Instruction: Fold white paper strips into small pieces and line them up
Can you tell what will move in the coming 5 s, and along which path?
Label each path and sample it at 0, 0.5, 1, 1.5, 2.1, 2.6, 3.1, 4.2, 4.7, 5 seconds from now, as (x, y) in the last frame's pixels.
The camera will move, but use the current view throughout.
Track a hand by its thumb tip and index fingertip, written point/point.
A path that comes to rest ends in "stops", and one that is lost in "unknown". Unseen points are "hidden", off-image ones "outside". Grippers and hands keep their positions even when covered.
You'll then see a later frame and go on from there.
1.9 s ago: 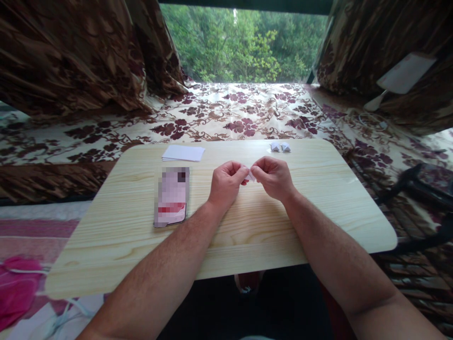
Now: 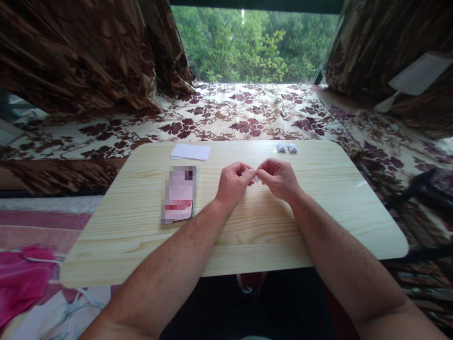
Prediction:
small folded white paper: (256, 177) (255, 178) (255, 177) (257, 178) (256, 177) (257, 177) (257, 176) (257, 168) stops

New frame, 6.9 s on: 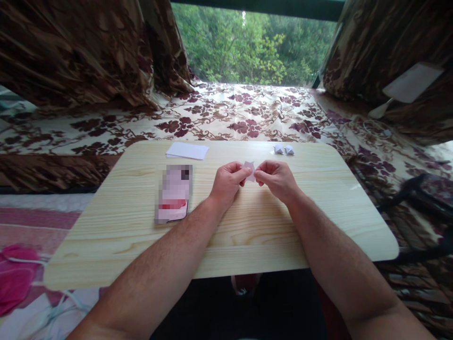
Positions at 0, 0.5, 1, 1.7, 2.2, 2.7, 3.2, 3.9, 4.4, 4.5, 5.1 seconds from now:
left hand: (252, 168)/(249, 174) (249, 169)/(242, 158) (249, 166)/(247, 171) (249, 167)/(249, 169) (256, 174)/(253, 162) (254, 172)/(251, 165) (253, 173)/(251, 168) (251, 175)/(251, 171) (251, 175)/(249, 171) (254, 172)/(250, 171) (253, 168)/(245, 160)
right hand: (255, 174)/(257, 176) (252, 171)/(256, 173) (255, 171)/(259, 174) (257, 168)/(259, 173) (258, 169)/(261, 165) (257, 172)/(259, 164) (258, 173)/(257, 167) (259, 175)/(257, 173) (258, 175)/(256, 174) (259, 175)/(257, 174) (255, 169)/(255, 170)

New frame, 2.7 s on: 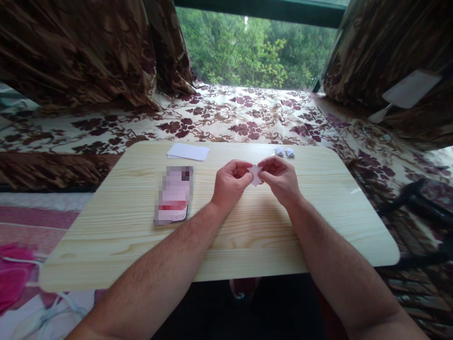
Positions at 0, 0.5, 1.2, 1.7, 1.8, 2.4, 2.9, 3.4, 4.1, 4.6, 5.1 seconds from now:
right hand: (258, 174)/(260, 167) (259, 175)/(258, 169) (260, 177)/(258, 175) stops

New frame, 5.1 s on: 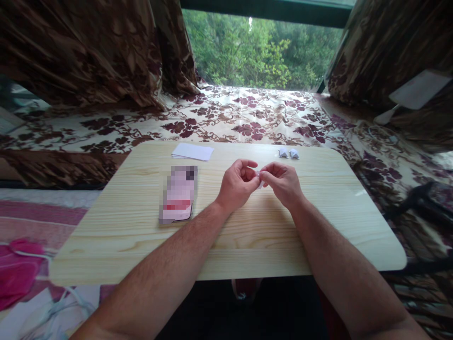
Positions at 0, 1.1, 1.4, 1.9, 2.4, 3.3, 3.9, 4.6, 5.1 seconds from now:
left hand: (265, 176)/(257, 166) (264, 176)/(257, 179) (265, 179)/(257, 182) (264, 178)/(257, 182) (264, 180)/(257, 185) (257, 173)/(253, 178) (257, 175)/(255, 179) (257, 176)/(255, 181) (250, 167)/(247, 170)
right hand: (260, 174)/(261, 176) (261, 169)/(261, 173) (259, 173)/(261, 175) (259, 173)/(261, 175) (260, 175)/(263, 177) (260, 172)/(263, 178) (259, 177)/(261, 181) (261, 179)/(265, 185) (256, 176)/(261, 172)

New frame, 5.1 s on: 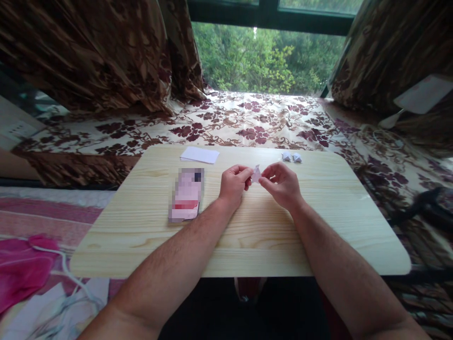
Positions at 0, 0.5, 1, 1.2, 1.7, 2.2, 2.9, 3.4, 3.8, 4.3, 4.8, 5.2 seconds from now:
left hand: (254, 170)/(252, 173) (259, 171)/(256, 176) (260, 171)/(257, 177) (259, 173)/(257, 175) (262, 176)/(255, 179) (260, 174)/(257, 178) (261, 175)/(257, 176) (258, 173)/(252, 171) (258, 170)/(251, 172) (255, 169)/(255, 166) (262, 173)/(259, 171) (260, 171)/(253, 164)
right hand: (260, 178)/(265, 175) (262, 176)/(265, 176) (263, 175)/(263, 176) (265, 174)/(263, 175) (263, 178)/(260, 178) (264, 177)/(261, 178) (264, 176)/(261, 175) (261, 179)/(260, 178) (262, 182)/(259, 182) (261, 175)/(263, 181) (262, 173)/(266, 179) (262, 175)/(263, 176)

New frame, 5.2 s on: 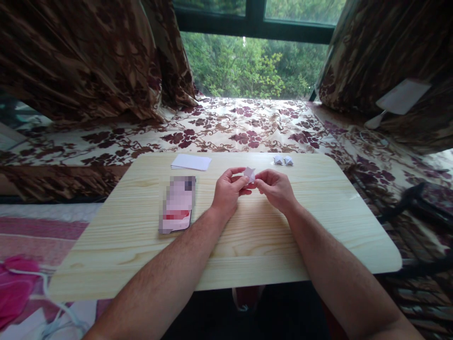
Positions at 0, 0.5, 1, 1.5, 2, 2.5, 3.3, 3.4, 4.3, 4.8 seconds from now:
small folded white paper: (250, 175) (247, 174) (247, 174) (249, 173) (265, 164) (265, 165) (267, 158) stops
left hand: (251, 177)/(245, 170) (249, 173)/(243, 169) (248, 173)/(243, 168) (249, 177)/(244, 167) (247, 184)/(250, 180) stops
right hand: (253, 180)/(255, 182) (253, 182)/(255, 183) (256, 181)/(255, 182) (257, 180)/(255, 182) (270, 169)/(269, 170) (264, 176)/(264, 168) (255, 173)/(266, 165) stops

